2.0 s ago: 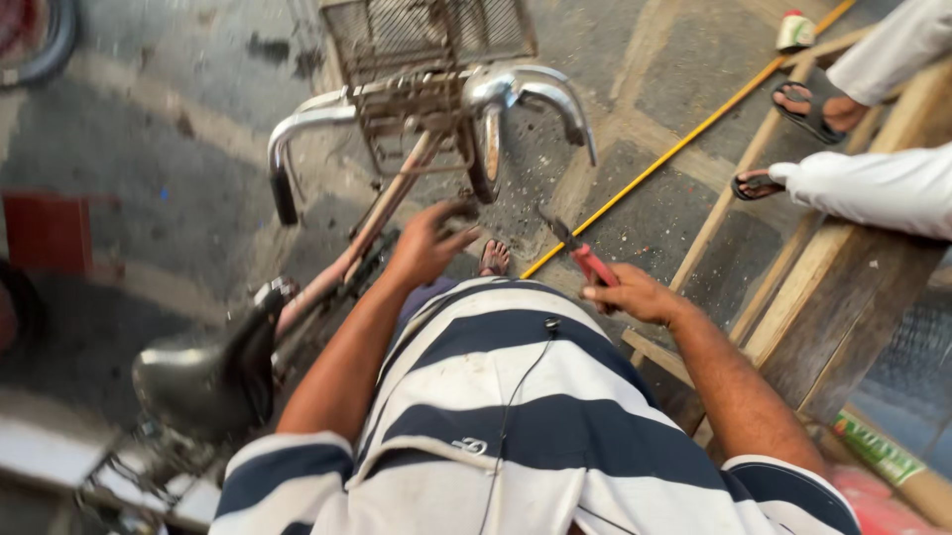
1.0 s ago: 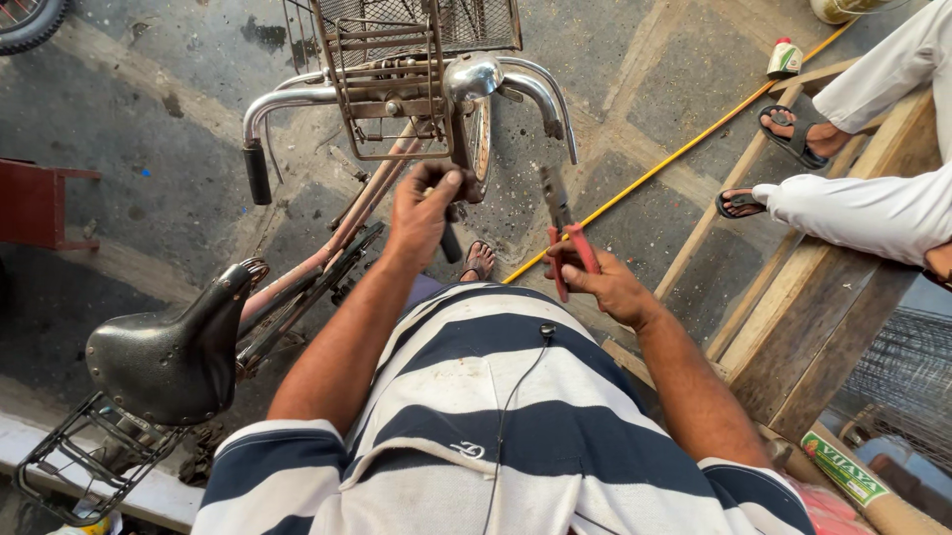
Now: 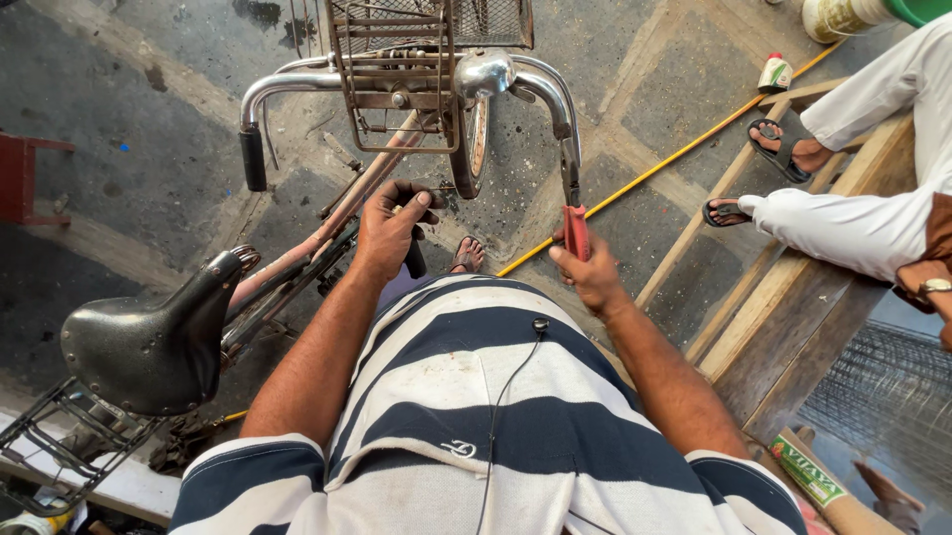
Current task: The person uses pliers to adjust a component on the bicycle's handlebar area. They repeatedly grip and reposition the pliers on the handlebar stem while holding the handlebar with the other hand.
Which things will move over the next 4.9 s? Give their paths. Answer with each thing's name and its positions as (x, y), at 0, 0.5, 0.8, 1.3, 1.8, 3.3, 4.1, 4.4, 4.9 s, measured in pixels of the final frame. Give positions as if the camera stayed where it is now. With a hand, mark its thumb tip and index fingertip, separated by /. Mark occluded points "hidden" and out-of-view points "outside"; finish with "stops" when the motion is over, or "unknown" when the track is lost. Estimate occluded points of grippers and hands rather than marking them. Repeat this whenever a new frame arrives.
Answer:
red-handled pliers: (573, 208) (577, 209) (565, 208) (562, 225) (560, 251) (579, 207) (613, 191) (608, 203) (547, 252)
black rubber handlebar grip: (412, 256) (404, 256) (416, 234) (453, 228) (500, 261) (444, 242) (429, 241) (429, 242) (436, 244)
left hand: (425, 196)/(427, 195) (419, 196)/(421, 193) (434, 189)/(440, 178) (499, 185)/(495, 177) (527, 202)/(540, 212) (457, 171)/(464, 186) (442, 171)/(448, 185) (444, 173)/(450, 187) (455, 179)/(456, 193)
right hand: (553, 252)/(555, 237) (567, 248)/(581, 222) (557, 258)/(540, 240) (556, 273)/(573, 235) (570, 292)/(574, 255) (581, 249)/(560, 244) (626, 233)/(641, 207) (594, 247)/(606, 214) (549, 279)/(571, 262)

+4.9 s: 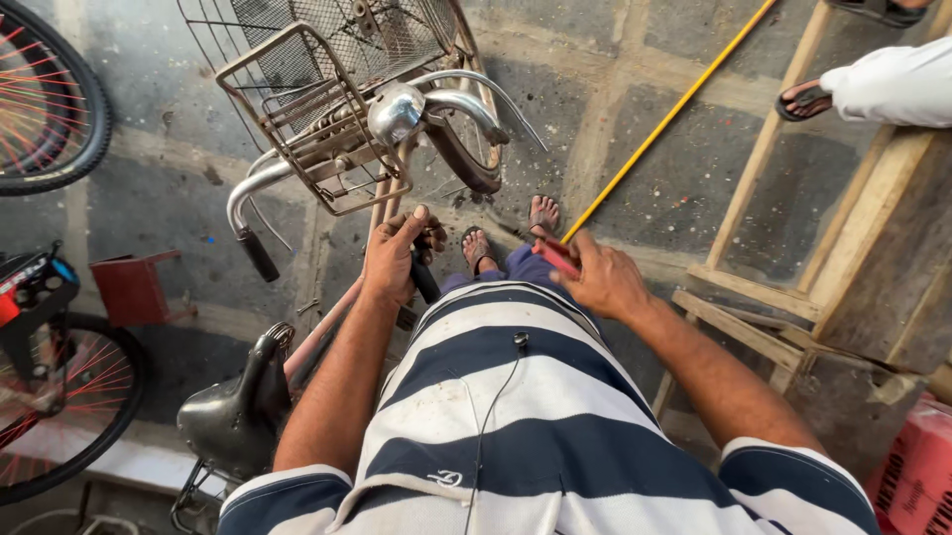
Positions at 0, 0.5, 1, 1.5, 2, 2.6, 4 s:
red-handled pliers: (547, 248) (581, 165) (580, 163) (580, 162) (577, 170) (584, 154) (526, 273)
black rubber handlebar grip: (422, 278) (437, 268) (444, 258) (452, 257) (454, 262) (457, 262) (475, 280)
left hand: (420, 211)/(430, 221) (435, 198)/(443, 210) (441, 187)/(449, 201) (448, 187)/(454, 199) (450, 190)/(457, 200) (458, 192)/(466, 201) (473, 210)/(496, 227)
right hand: (555, 276)/(577, 250) (594, 188)/(596, 157) (590, 192)/(593, 152) (590, 186)/(595, 153) (591, 189)/(604, 188) (590, 214)/(574, 199) (541, 316)/(543, 286)

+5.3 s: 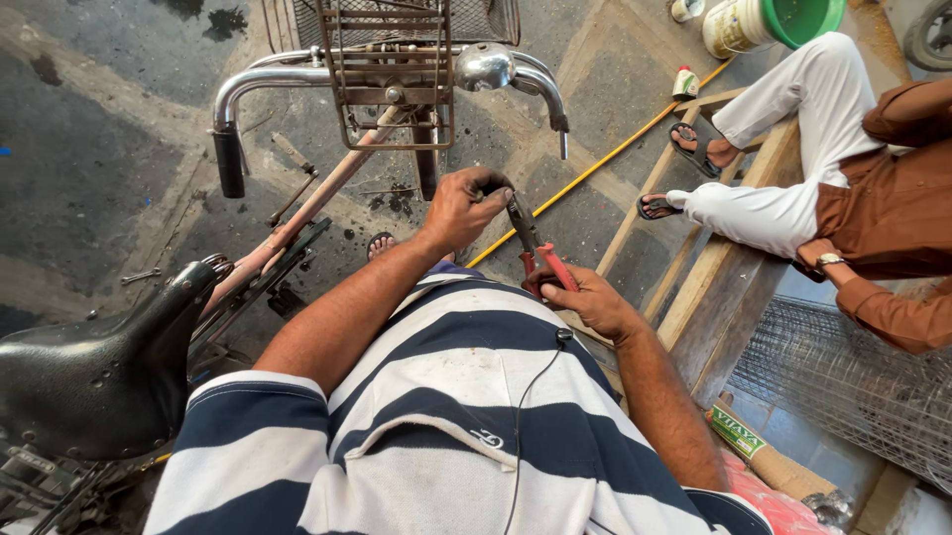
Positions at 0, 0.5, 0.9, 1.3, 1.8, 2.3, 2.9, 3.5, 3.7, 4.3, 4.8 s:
red-handled pliers: (534, 247) (549, 237) (577, 197) (579, 187) (591, 187) (609, 178) (606, 172) (598, 175) (557, 171) (612, 153) (583, 166)
black rubber handlebar grip: (488, 186) (469, 232) (403, 164) (320, 116) (319, 109) (323, 109) (320, 112) (324, 110) (332, 108) (325, 106) (330, 98)
left hand: (507, 193)/(505, 189) (492, 167)/(497, 188) (431, 89)/(422, 123) (357, 10)/(342, 52) (327, 5)/(323, 47) (327, 10)/(328, 49) (324, 5)/(325, 45) (330, 2)/(331, 39) outside/(340, 31) outside/(326, 41) outside/(328, 29)
right hand: (544, 291)/(531, 280) (562, 279)/(544, 272) (578, 239)/(567, 230) (582, 225)/(572, 225) (595, 233)/(589, 240) (624, 219)/(620, 211) (625, 208)/(612, 202) (597, 221)/(588, 211) (531, 194)/(537, 162) (622, 207)/(633, 215) (560, 206)/(561, 192)

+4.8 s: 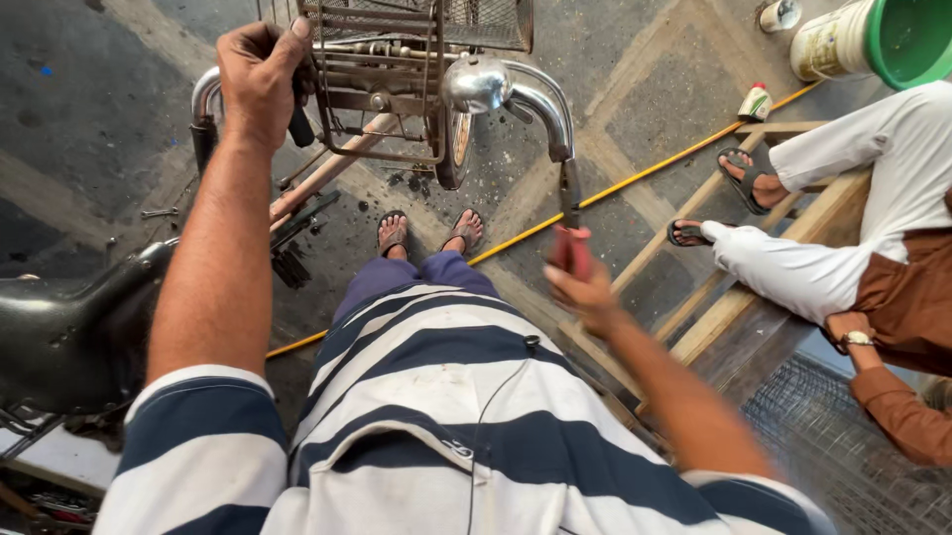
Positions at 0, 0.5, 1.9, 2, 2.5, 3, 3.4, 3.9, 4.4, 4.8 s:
red-handled pliers: (571, 226) (556, 215) (610, 192) (609, 193) (608, 184) (614, 182) (616, 173) (588, 215) stops
black rubber handlebar grip: (299, 123) (289, 124) (280, 129) (279, 130) (279, 129) (279, 131) (277, 131) (262, 135) (259, 141) (259, 147)
left hand: (306, 10)/(306, 49) (295, 11)/(297, 52) (285, 20)/(290, 58) (284, 19)/(290, 58) (284, 19)/(291, 54) (284, 18)/(291, 54) (282, 23)/(288, 57) (261, 30)/(269, 61) (259, 39)/(266, 70) (258, 45)/(264, 78)
right hand: (537, 265)/(544, 247) (525, 237)/(530, 214) (634, 217)/(638, 189) (639, 217)/(635, 185) (664, 210)/(652, 172) (656, 226)/(665, 222) (681, 180)/(696, 172) (604, 275)/(604, 236) (586, 256)/(600, 244) (601, 261)/(600, 228)

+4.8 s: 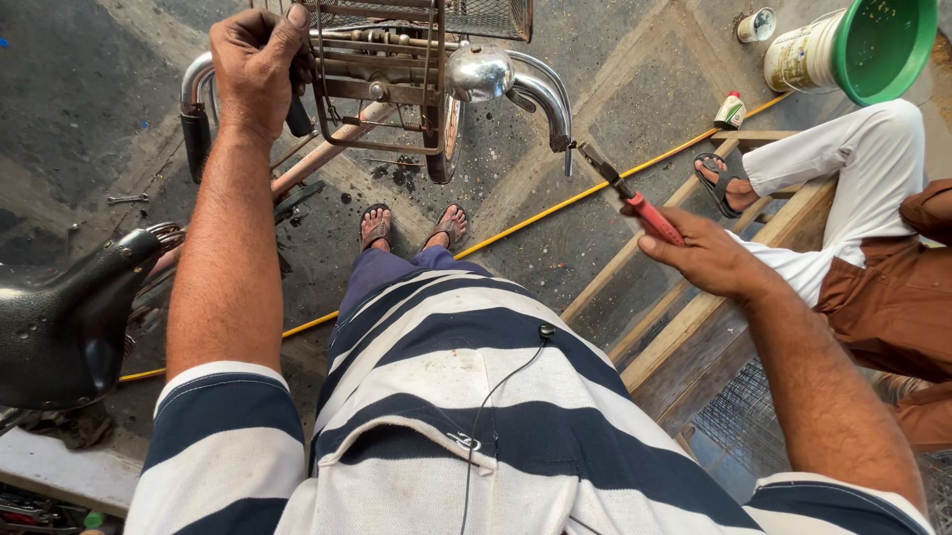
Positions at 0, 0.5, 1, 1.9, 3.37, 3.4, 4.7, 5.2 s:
red-handled pliers: (628, 196) (631, 172) (607, 198) (616, 177) (561, 162) (564, 162) (575, 186) (582, 188)
black rubber handlebar grip: (296, 114) (298, 117) (306, 114) (346, 234) (342, 288) (341, 286) (311, 290) (294, 297)
left hand: (304, 2)/(305, 39) (305, 8)/(309, 45) (315, 3)/(317, 35) (355, 180)/(358, 206) (363, 263)/(353, 281) (362, 261)/(353, 279) (334, 266)/(326, 286) (317, 274)/(311, 296)
right hand: (642, 244)/(635, 212) (653, 225)/(643, 182) (604, 214)/(622, 207) (668, 202)/(619, 206) (576, 211)/(556, 208) (584, 211)/(561, 209) (591, 226)/(569, 226) (607, 227)/(578, 232)

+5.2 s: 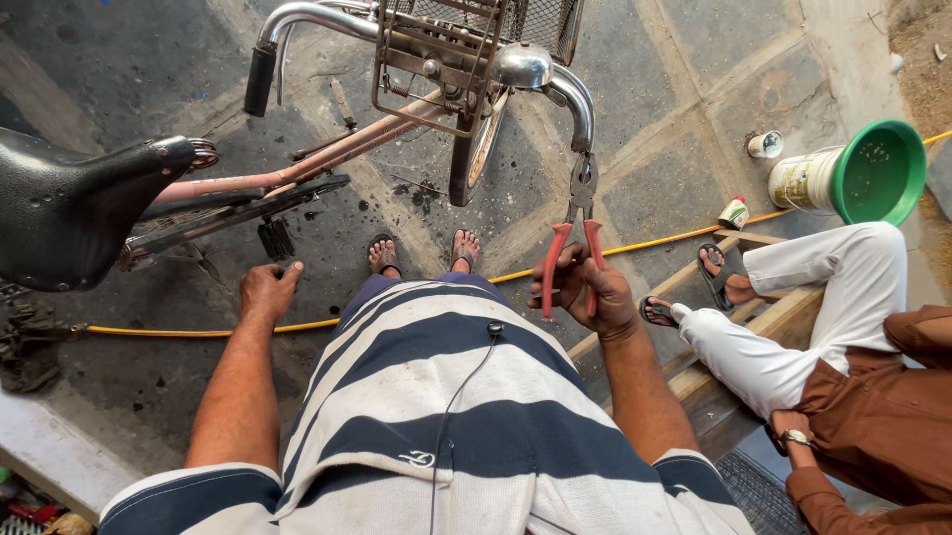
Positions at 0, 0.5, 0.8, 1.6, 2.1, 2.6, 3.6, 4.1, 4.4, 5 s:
red-handled pliers: (577, 218) (586, 219) (579, 219) (585, 221) (584, 221) (584, 220) (587, 222) (593, 220) (594, 222) (629, 198)
black rubber handlebar grip: (278, 272) (299, 274) (300, 271) (305, 273) (309, 269) (309, 272) (304, 276) (306, 267) stops
left hand: (308, 255)/(295, 276) (327, 257)/(315, 275) (329, 254)/(313, 268) (334, 260)/(314, 270) (337, 255)/(318, 267) (337, 258)/(317, 269) (331, 263)/(313, 273) (336, 253)/(314, 266) stops
right hand: (594, 260)/(566, 260) (601, 264)/(570, 238) (555, 257)/(563, 237) (571, 280)/(552, 250) (582, 276)/(556, 248) (589, 265)/(557, 242) (587, 268)/(571, 251) (594, 273)/(588, 262) (577, 265)/(577, 243) (640, 231)/(645, 202)

